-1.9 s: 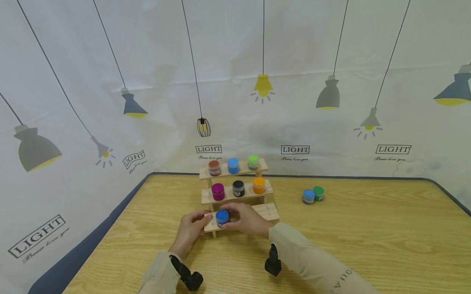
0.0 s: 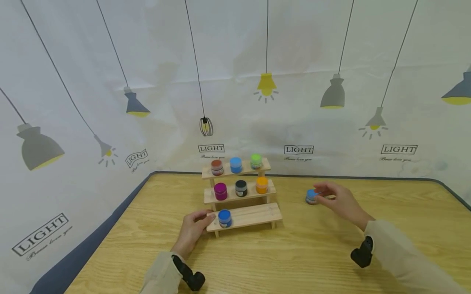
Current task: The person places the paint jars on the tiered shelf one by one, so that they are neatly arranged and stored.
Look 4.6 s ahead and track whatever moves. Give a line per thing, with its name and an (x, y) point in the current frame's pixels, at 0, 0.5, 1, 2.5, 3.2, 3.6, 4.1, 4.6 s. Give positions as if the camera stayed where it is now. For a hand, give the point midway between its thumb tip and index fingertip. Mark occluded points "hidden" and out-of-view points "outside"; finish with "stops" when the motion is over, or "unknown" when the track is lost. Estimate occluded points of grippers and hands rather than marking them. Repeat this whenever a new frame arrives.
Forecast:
green paint jar: (322, 194) (322, 194) (322, 193) (325, 198) (324, 206) (322, 210) stops
right hand: (310, 190) (323, 180) (318, 185) (320, 193) (318, 203) (316, 206) stops

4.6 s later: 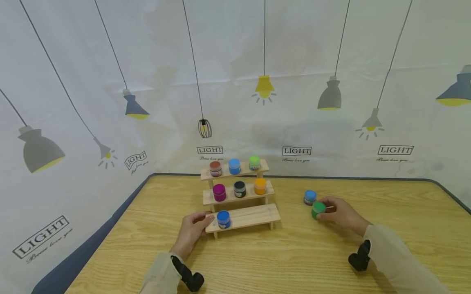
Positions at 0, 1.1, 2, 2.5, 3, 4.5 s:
green paint jar: (319, 210) (292, 212) (258, 212) (246, 213) stops
right hand: (312, 206) (288, 208) (255, 209) (244, 210) (243, 211) (251, 208)

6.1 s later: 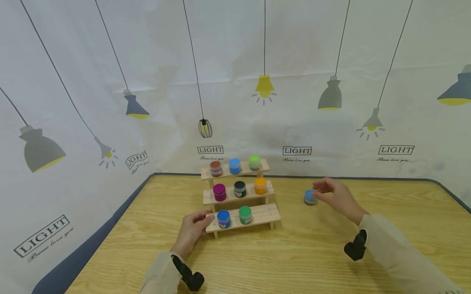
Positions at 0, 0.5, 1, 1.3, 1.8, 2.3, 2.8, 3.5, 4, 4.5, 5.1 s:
light blue paint jar: (311, 198) (311, 198) (310, 197) (310, 197) (310, 197) (311, 197) (311, 199) (307, 203) (300, 206) (292, 207) (275, 207)
right hand: (309, 187) (312, 184) (307, 189) (306, 191) (305, 194) (306, 195) (306, 197) (301, 200) (295, 203) (288, 204) (273, 205)

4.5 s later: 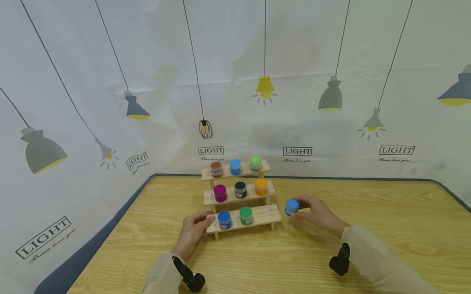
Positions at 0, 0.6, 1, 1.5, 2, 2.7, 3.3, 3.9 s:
light blue paint jar: (292, 207) (276, 208) (270, 208) (267, 210) stops
right hand: (288, 204) (274, 205) (267, 205) (266, 208) (266, 209) (267, 207) (282, 203) (295, 207)

